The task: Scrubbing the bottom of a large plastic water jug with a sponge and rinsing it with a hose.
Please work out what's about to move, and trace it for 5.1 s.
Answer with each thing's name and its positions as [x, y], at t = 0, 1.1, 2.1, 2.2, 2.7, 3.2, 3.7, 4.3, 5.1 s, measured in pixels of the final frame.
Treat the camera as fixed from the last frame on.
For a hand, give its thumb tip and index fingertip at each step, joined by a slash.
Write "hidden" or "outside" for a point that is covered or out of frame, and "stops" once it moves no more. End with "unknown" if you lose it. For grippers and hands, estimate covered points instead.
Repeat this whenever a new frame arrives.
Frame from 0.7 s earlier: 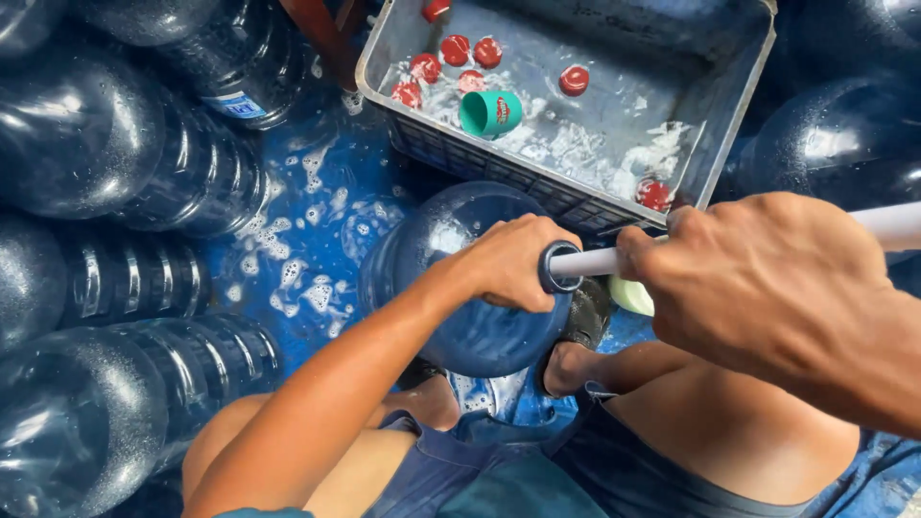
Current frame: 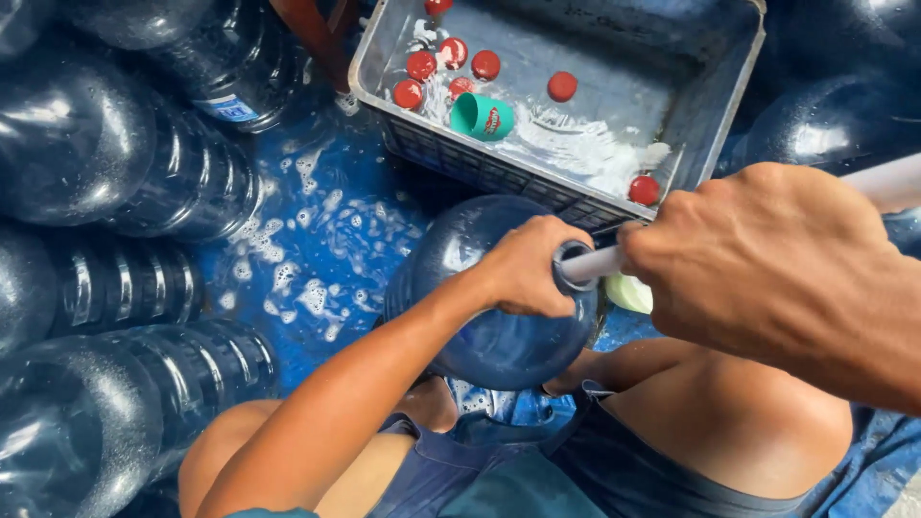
large blue plastic water jug: [492, 291] [483, 266] [467, 258] [462, 255] [473, 258] [440, 242] [420, 200] [431, 204] [418, 228]
white pipe scrubber with blue sponge tip: [748, 226] [742, 247] [718, 201] [712, 223] [717, 286] [673, 251] [563, 219] [636, 200] [591, 149]
green plastic mug: [482, 117] [482, 117] [482, 117] [482, 117] [482, 117] [482, 117] [498, 120] [548, 70] [527, 7]
left hand: [563, 299]/[590, 274] [571, 272]/[578, 230] [549, 242]/[553, 217] [532, 245]/[539, 216] [538, 246]/[545, 219] [489, 243]/[498, 216] [475, 236]/[496, 223] [479, 192]/[506, 151] [464, 175]/[461, 147]
right hand: [689, 257]/[711, 287] [610, 304]/[677, 261] [864, 211]/[850, 221] [793, 238]/[790, 246] [583, 269]/[630, 289] [534, 104]/[549, 119] [507, 148]/[489, 116] [566, 97]/[535, 47] [501, 87]/outside

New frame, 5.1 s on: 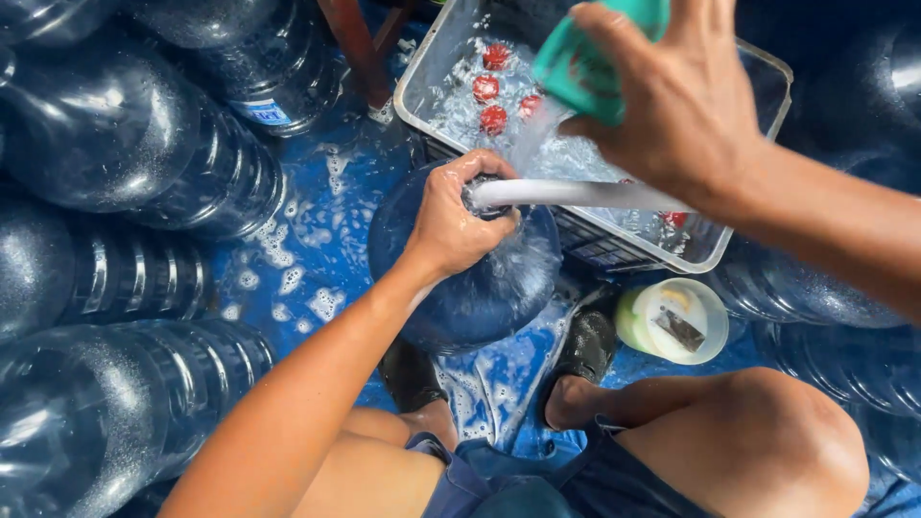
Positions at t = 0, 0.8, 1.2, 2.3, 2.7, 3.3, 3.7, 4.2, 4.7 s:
large blue plastic water jug: [465, 255] [491, 279] [488, 279] [517, 297] [507, 292] [527, 286] [523, 278] [519, 274] [507, 271]
white pipe scrubber with blue sponge tip: [648, 197] [708, 266] [708, 212] [753, 290] [761, 312] [771, 343] [795, 331] [802, 354] [784, 345]
green plastic mug: [597, 58] [662, 220] stops
left hand: [516, 208]/[518, 181] [544, 261]/[574, 181] [547, 258]/[549, 237] [613, 315]/[619, 288] [574, 295]/[594, 267] [613, 290]/[637, 258] [612, 315]/[632, 301] [597, 320]/[614, 307] [605, 317]/[609, 303]
right hand: [564, 128]/[576, 12] [680, 301]/[650, 217] [861, 280]/[824, 222] [796, 292]/[764, 259] unknown

